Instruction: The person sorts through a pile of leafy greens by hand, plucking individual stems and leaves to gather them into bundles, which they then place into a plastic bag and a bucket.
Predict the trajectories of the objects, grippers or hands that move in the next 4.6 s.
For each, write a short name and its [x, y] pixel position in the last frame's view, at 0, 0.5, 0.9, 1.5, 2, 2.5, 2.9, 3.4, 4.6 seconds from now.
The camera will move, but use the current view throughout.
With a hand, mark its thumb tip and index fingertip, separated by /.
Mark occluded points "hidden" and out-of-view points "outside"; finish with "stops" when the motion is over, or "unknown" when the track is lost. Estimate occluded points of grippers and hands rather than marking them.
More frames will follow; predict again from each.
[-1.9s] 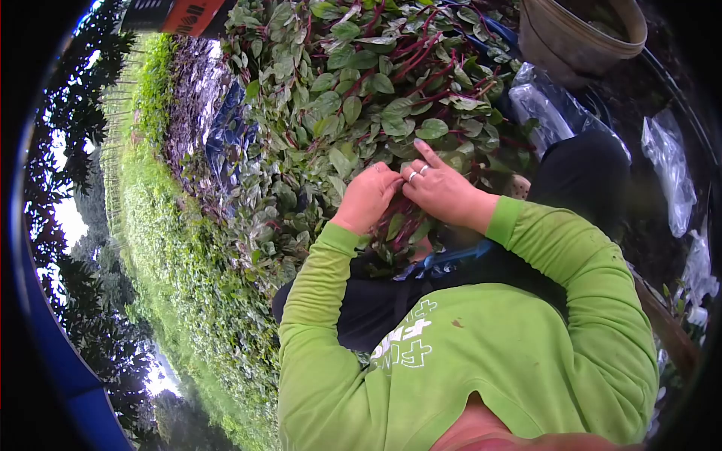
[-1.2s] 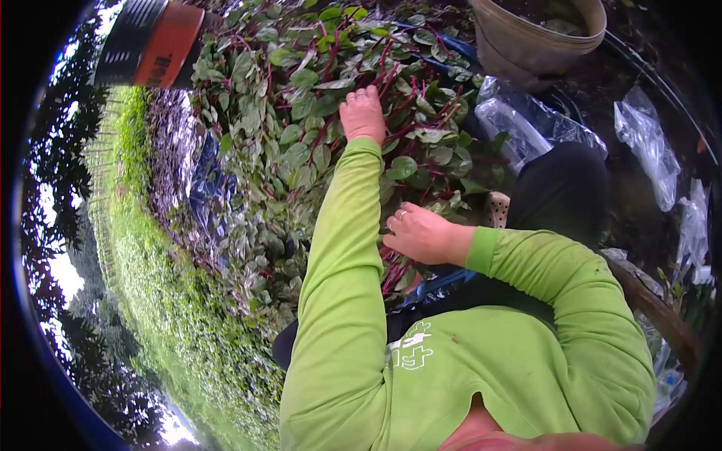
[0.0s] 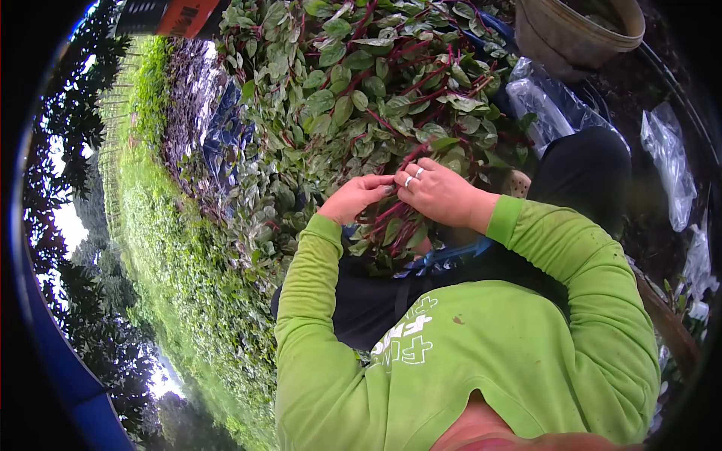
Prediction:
large bundle of red-stemmed greens: [412, 212] [413, 208] [416, 210] [406, 208] [424, 200] [406, 197] [404, 207] [406, 213] [408, 192]
left hand: [387, 189]/[396, 175] [378, 205]/[393, 192] [391, 138]/[396, 130] [354, 190]/[363, 187] [386, 62]/[385, 56] [402, 153]/[411, 146] [388, 148]/[405, 162] [323, 130]/[333, 130] [416, 206]/[387, 143]
right hand: [415, 200]/[409, 193] [427, 192]/[410, 175] [437, 202]/[429, 192] [421, 199]/[414, 192] [423, 193]/[397, 180] [417, 181]/[397, 167] [407, 189]/[394, 178] [400, 206]/[395, 199] [413, 181]/[401, 161]

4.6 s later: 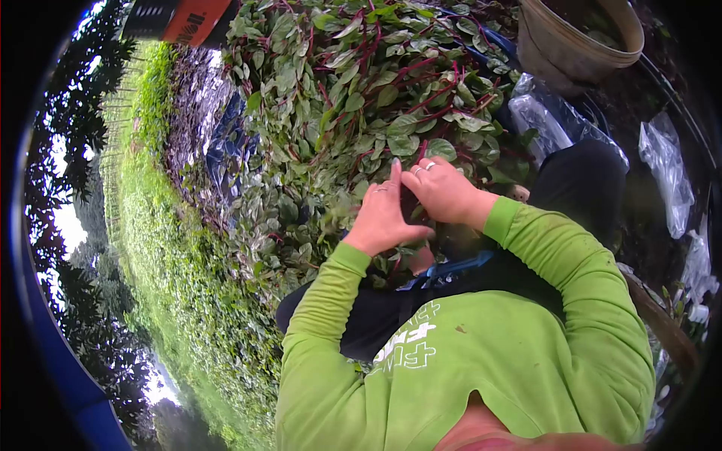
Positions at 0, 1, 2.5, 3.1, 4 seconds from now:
large bundle of red-stemmed greens: [415, 209] [437, 216] [413, 222] [429, 226] [418, 228]
left hand: [423, 222]/[395, 160] [454, 89]/[449, 75] [366, 218]/[384, 207] [421, 125]/[418, 118] [412, 193]/[407, 181]
right hand: [420, 198]/[409, 178] [429, 199]/[424, 195] [425, 215]/[418, 210] [436, 218]/[409, 202] [432, 219]/[423, 209]

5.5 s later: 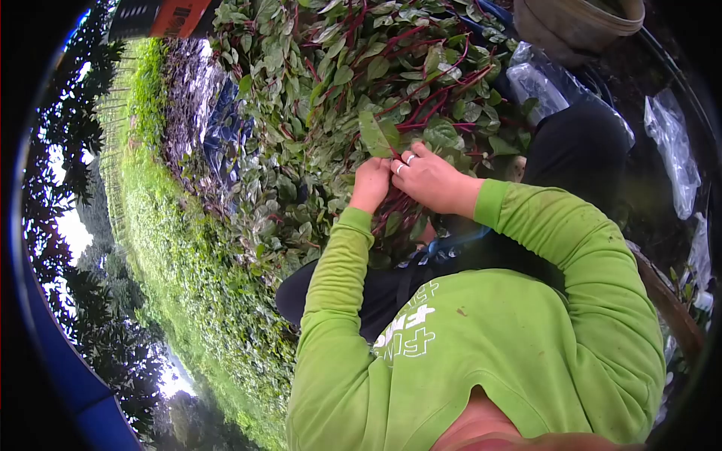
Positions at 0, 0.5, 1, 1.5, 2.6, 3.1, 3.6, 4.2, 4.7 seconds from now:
large bundle of red-stemmed greens: [408, 203] [411, 206] [423, 197] [441, 192] [422, 204] [423, 197] [407, 197] [417, 202] outside
left hand: [384, 162]/[391, 166] [397, 146]/[406, 158] [383, 96]/[362, 79] [465, 80]/[476, 70] [410, 150]/[411, 149] [385, 102]/[387, 95] [373, 174]/[385, 160] [395, 190]/[398, 190] [323, 117]/[333, 112]
right hand: [412, 186]/[404, 178] [409, 188]/[403, 182] [420, 191]/[415, 183] [429, 191]/[422, 180] [436, 204]/[422, 180] [437, 199]/[429, 188] [414, 186]/[409, 176] [429, 206]/[396, 184] [550, 24]/outside

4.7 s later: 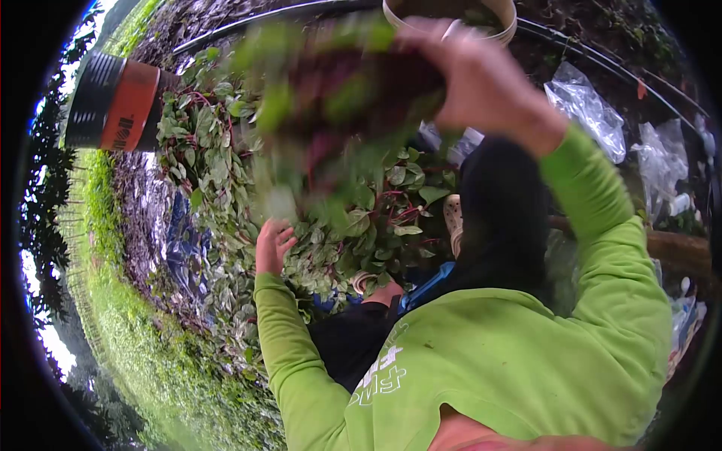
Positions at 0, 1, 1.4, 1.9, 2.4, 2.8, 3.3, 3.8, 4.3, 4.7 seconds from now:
large bundle of red-stemmed greens: [344, 107] [409, 30] [421, 18] [313, 47] [189, 123] [190, 118] [231, 115] [355, 75] [428, 149] [423, 157]
clear plastic bag with rolled rim: [457, 143] [457, 143] [457, 143] [457, 143] [457, 143] [457, 143] [457, 143] [457, 143] [464, 127] [462, 125]
left hand: [275, 218]/[281, 211] [432, 151]/[434, 143] [434, 141]/[426, 136] unknown
right hand: [421, 94]/[403, 43] [460, 43]/[448, 33] [462, 9]/outside unknown

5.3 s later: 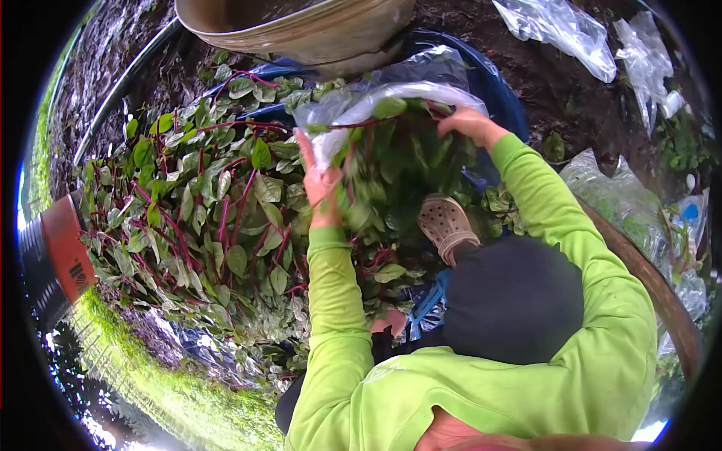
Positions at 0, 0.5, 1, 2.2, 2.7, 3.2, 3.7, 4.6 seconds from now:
large bundle of red-stemmed greens: [397, 158] [390, 124] [394, 127] [405, 129] stops
clear plastic bag with rolled rim: [389, 104] [369, 102] [387, 114] [438, 134] [402, 141] [402, 171] stops
small bundle of red-stemmed greens: hidden hidden hidden hidden [309, 205] [314, 221] [244, 305] [387, 359]
left hand: [336, 156]/[309, 130] [420, 174]/[420, 149] [470, 167]/[471, 152] [328, 132]/[325, 89] [344, 294]/[333, 279] [340, 317]/[335, 308] [305, 290]/[300, 294] [373, 355]/[368, 351]
right hand: [438, 129]/[439, 118] [435, 94]/[423, 98] [448, 100]/[430, 104] [470, 112]/[474, 78] [408, 119]/[369, 82] [321, 197]/[324, 191] [222, 220]/[195, 201] [391, 360]/[389, 357]

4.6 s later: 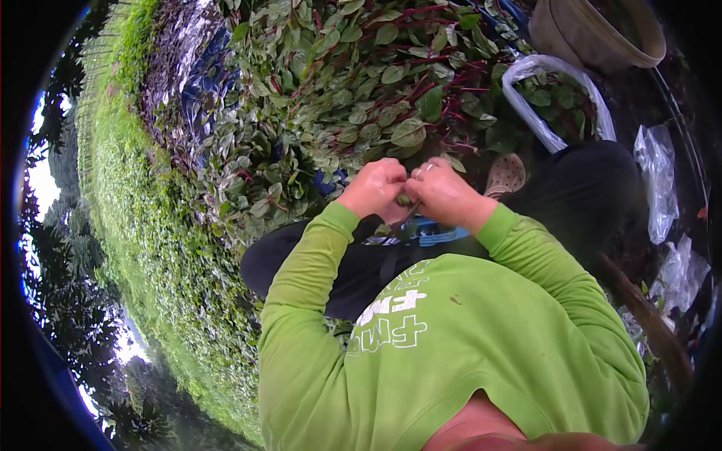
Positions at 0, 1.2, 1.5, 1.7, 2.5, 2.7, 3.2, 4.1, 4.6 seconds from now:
small bundle of red-stemmed greens: [408, 201] [412, 174] [409, 170] [403, 175] [404, 188] [405, 187] [407, 185] [416, 175] [414, 173]
left hand: [402, 186]/[400, 180] [371, 103]/[365, 98] [380, 128]/[379, 116] [338, 124]/[323, 114] [383, 178]/[393, 168] [386, 182]/[393, 174] [390, 99]/[385, 92] [414, 94]/[413, 86] [405, 109]/[405, 95]
right hand: [417, 200]/[417, 197] [422, 156]/[422, 155] [433, 148]/[429, 148] [416, 169]/[412, 166] [411, 185]/[408, 182] [412, 190]/[409, 185] [413, 178]/[407, 173] [423, 160]/[418, 156] [417, 160]/[416, 154]

